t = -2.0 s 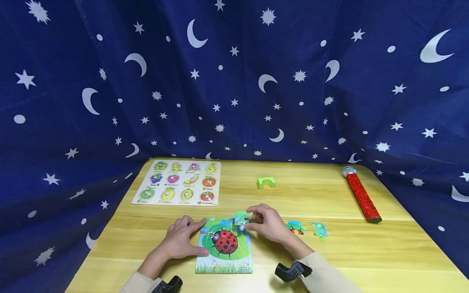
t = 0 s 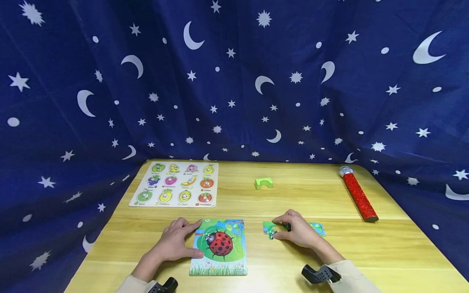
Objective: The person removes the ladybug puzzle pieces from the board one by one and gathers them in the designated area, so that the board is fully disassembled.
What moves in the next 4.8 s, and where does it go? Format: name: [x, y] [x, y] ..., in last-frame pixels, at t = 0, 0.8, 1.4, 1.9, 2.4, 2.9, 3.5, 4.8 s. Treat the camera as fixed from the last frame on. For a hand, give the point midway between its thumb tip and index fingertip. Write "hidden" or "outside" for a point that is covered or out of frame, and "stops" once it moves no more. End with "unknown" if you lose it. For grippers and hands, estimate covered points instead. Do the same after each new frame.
left hand: [206, 241] [206, 241] [206, 241] [206, 241] [206, 241] [207, 240] [228, 242] unknown
right hand: [279, 232] [282, 232] [267, 240] [239, 247] [240, 240] [240, 249] stops

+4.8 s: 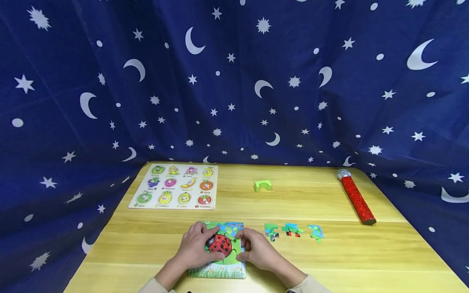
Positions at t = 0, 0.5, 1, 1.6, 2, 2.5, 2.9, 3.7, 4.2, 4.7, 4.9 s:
red and light green puzzle piece: [233, 246] [233, 245] [241, 242] [301, 240] [318, 245] [324, 250] stops
right hand: [240, 253] [241, 250] [251, 249] [312, 247] [331, 253] [338, 257] stops

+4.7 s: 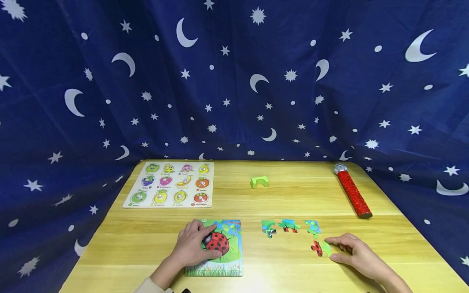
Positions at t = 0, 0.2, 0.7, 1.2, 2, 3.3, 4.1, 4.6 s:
right hand: [335, 251] [335, 251] [335, 252] [325, 245] [226, 245] stops

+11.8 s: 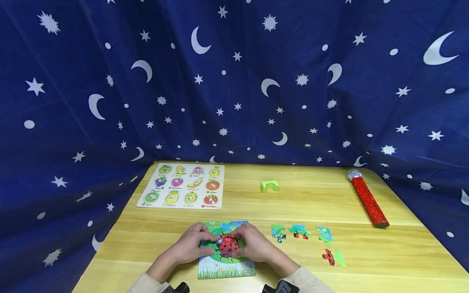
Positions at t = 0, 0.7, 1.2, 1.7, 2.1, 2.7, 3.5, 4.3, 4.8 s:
red black-spotted puzzle piece: [229, 245] [228, 245] [228, 245] [230, 245] [251, 249] [306, 257] [313, 257] [312, 255] [310, 253]
right hand: [236, 253] [235, 251] [236, 251] [239, 251] [262, 255] [318, 267] [324, 264] [324, 261] [322, 259]

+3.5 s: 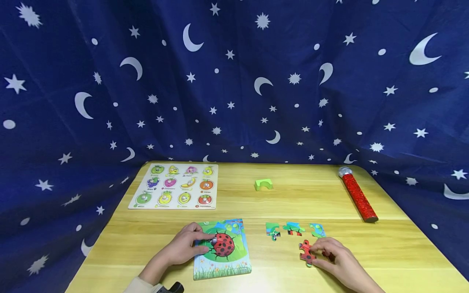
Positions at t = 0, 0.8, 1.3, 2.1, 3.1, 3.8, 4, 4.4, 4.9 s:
right hand: [317, 260] [318, 257] [316, 255] [317, 256] [317, 254] [265, 244] [238, 245] [218, 247] [216, 250]

